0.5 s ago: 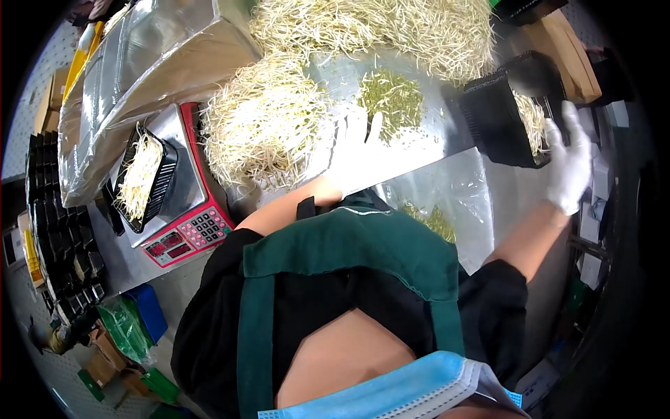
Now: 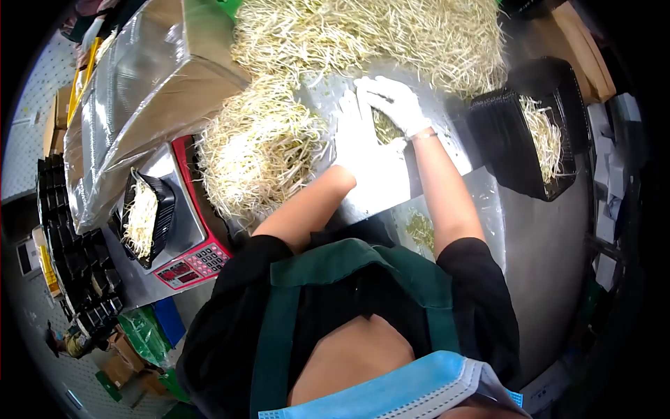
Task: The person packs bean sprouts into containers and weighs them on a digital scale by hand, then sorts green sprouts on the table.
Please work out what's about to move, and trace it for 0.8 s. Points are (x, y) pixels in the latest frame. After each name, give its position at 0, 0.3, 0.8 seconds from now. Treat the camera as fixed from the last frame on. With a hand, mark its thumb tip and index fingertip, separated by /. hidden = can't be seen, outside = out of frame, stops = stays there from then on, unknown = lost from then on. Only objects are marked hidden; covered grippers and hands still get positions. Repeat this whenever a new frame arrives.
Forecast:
pile of green sprout husks: (384, 126) (453, 223) (464, 256)
clear plastic tub: (450, 220) (450, 220) (463, 246)
left hand: (401, 145)/(363, 95) (451, 238)/(455, 190) (448, 201)/(456, 178)
right hand: (367, 103)/(363, 85) (457, 187)/(455, 175) (495, 278)/(499, 272)

